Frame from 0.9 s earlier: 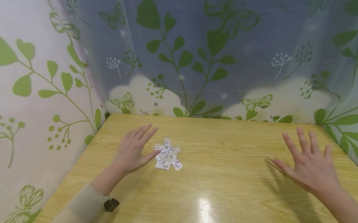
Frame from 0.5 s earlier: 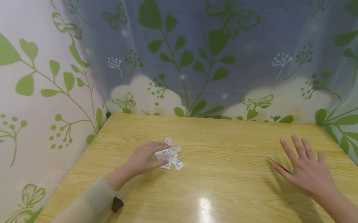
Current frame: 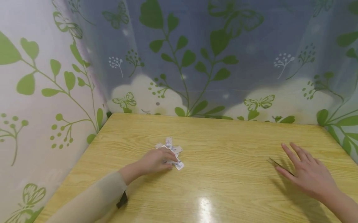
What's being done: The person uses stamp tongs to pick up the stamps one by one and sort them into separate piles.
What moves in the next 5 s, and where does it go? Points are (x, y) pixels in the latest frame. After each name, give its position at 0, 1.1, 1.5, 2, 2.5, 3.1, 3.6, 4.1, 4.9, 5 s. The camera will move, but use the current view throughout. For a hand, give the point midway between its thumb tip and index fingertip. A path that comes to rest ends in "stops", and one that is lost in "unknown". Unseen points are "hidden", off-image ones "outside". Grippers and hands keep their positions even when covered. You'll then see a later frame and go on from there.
metal stamp tongs: (282, 167) (282, 167) (282, 167) (281, 167) (282, 155) (254, 141) (220, 147) (200, 157) (194, 161) (195, 161)
right hand: (273, 154) (276, 168) (276, 169) (278, 168) (279, 154) (250, 141) (218, 147) (200, 157) (195, 161) (195, 161)

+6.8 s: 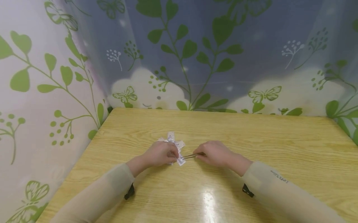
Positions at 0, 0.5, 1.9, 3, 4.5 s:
metal stamp tongs: (194, 155) (196, 158) (195, 159) (192, 154) (240, 136)
white postage stamp: (181, 161) (181, 161) (180, 160) (181, 160) (224, 135)
right hand: (194, 154) (198, 156) (196, 158) (193, 153) (238, 136)

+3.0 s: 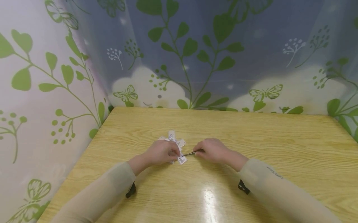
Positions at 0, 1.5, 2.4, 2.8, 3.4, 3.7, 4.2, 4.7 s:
metal stamp tongs: (192, 153) (241, 135) (280, 131) (284, 134) (283, 137) (283, 138) (287, 137) (260, 136)
white postage stamp: (182, 159) (225, 134) (262, 128) (267, 130) (267, 134) stops
left hand: (179, 155) (179, 156) (168, 155) (165, 157) stops
right hand: (194, 152) (238, 134) (274, 131) (278, 133) (277, 137) (277, 137) (281, 137) (256, 136)

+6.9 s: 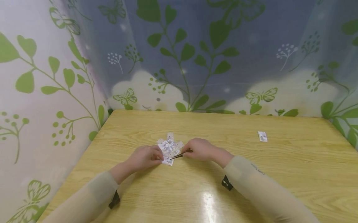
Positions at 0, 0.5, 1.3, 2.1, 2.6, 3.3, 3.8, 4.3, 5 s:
metal stamp tongs: (181, 155) (180, 154) (199, 151) (204, 158) (203, 165) (201, 162) (202, 162) (216, 155) (256, 145)
white postage stamp: (168, 162) (168, 161) (184, 155) (190, 161) (188, 167) (186, 168) (188, 168) (200, 160) (238, 147)
left hand: (163, 159) (163, 159) (173, 156) (182, 163) (182, 163) (182, 163) (181, 156) (175, 144) (176, 146)
right hand: (182, 153) (182, 153) (199, 150) (205, 156) (203, 163) (201, 160) (203, 159) (216, 152) (254, 144)

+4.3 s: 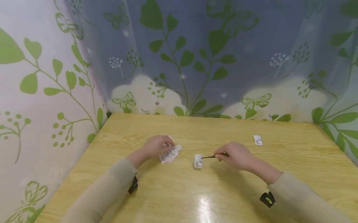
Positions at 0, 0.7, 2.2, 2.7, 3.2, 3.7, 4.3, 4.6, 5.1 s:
metal stamp tongs: (214, 157) (251, 147) (279, 142) (283, 139) (253, 138) (213, 142) (194, 145) (191, 146) (190, 145)
white postage stamp: (198, 161) (234, 148) (265, 146) stops
right hand: (214, 154) (250, 146) (276, 142) (279, 139) (251, 138) (212, 141) (194, 144) (192, 144) (191, 143)

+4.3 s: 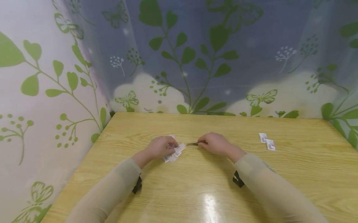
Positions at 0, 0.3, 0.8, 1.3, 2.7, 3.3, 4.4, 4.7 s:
metal stamp tongs: (197, 144) (194, 144) (193, 144) (204, 143) (208, 149) (207, 150) (208, 148) (215, 141)
pale pinkish postage stamp: (181, 147) (181, 147) (181, 148) (189, 149) (194, 154) (195, 155) (196, 152) (201, 144)
left hand: (177, 147) (177, 147) (177, 147) (181, 147) (190, 157) (189, 158) (176, 151) (170, 154)
right hand: (197, 143) (195, 143) (194, 142) (205, 142) (208, 148) (207, 149) (209, 145) (215, 139)

